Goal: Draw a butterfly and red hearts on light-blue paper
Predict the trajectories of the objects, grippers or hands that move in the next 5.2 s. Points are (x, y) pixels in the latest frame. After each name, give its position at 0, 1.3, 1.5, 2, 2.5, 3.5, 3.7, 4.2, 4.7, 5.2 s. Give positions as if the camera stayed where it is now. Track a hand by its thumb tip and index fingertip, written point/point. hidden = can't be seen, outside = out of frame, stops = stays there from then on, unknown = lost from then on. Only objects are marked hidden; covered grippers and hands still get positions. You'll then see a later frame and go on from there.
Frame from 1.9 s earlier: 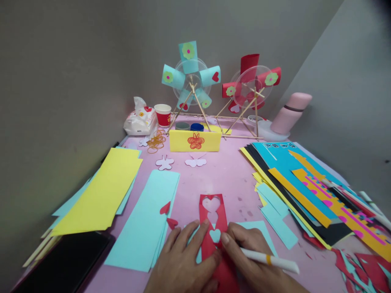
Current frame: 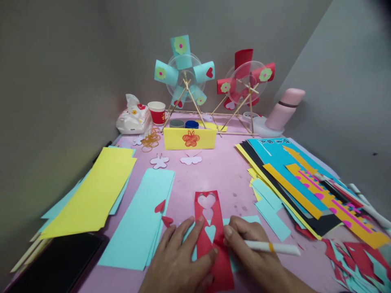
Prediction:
white marker with red tip: (261, 246) (253, 244) (253, 244) (255, 242) (257, 242) (258, 244) (259, 244) (261, 245) (259, 246) (260, 251)
left hand: (212, 270)/(215, 251) (212, 271)/(216, 249) (212, 272)/(216, 249) (212, 271)/(215, 249) (213, 272)/(215, 250) (205, 266)/(215, 248) (210, 268)/(216, 249) (211, 270)/(215, 249) (212, 271)/(215, 250) (203, 265)/(215, 248)
right hand: (223, 225)/(239, 249) (219, 221)/(233, 243) (221, 221)/(233, 243) (222, 218)/(234, 239) (224, 216)/(237, 238) (226, 220)/(239, 241) (227, 221)/(237, 244) (227, 219)/(239, 243) (225, 224)/(240, 244) (222, 226)/(238, 248)

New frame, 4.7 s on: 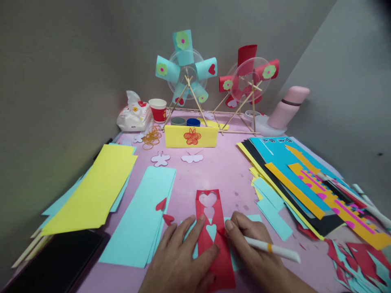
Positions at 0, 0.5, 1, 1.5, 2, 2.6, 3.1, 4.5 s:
white marker with red tip: (261, 245) (262, 250) (261, 255) (261, 254) (260, 253) (261, 254) (267, 245) (270, 239)
left hand: (213, 269)/(216, 248) (204, 263)/(216, 246) (201, 261)/(218, 242) (213, 269)/(218, 243) (213, 265)/(218, 245) (212, 265)/(218, 248) (213, 267)/(216, 250) (211, 269)/(216, 252)
right hand: (227, 223)/(241, 243) (224, 225)/(240, 247) (222, 231)/(239, 252) (221, 231)/(237, 252) (222, 230)/(238, 253) (222, 231)/(238, 252) (227, 218)/(235, 241) (235, 210)/(238, 228)

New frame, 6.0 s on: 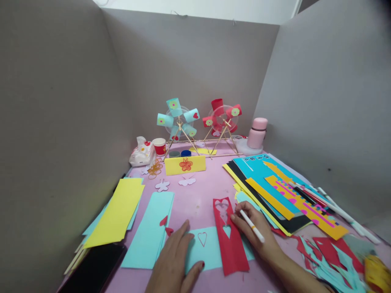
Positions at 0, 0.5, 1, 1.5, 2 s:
white marker with red tip: (251, 225) (231, 248) (229, 249) (229, 251) (232, 249)
red paper stencil with heart cutouts: (229, 234) (225, 224) stops
left hand: (198, 261)/(193, 236) (199, 262)/(198, 241) stops
right hand: (233, 212)/(240, 213) (207, 235)/(212, 244) (206, 234)/(212, 245) (204, 235)/(212, 245) (208, 233)/(215, 245)

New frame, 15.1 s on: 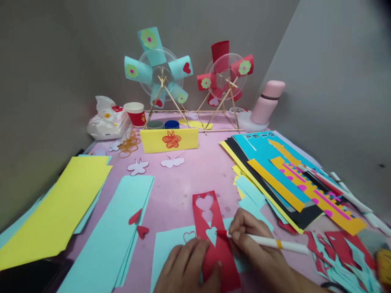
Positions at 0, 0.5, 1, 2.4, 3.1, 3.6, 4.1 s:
white marker with red tip: (269, 243) (261, 254) (257, 254) (259, 251) (262, 252) (263, 253) (264, 254)
right hand: (232, 234)/(234, 243) (230, 242)/(231, 244) (230, 243)/(226, 246) (231, 236)/(231, 241) (234, 239)/(235, 244) (235, 242)/(236, 246) (235, 243)/(234, 247)

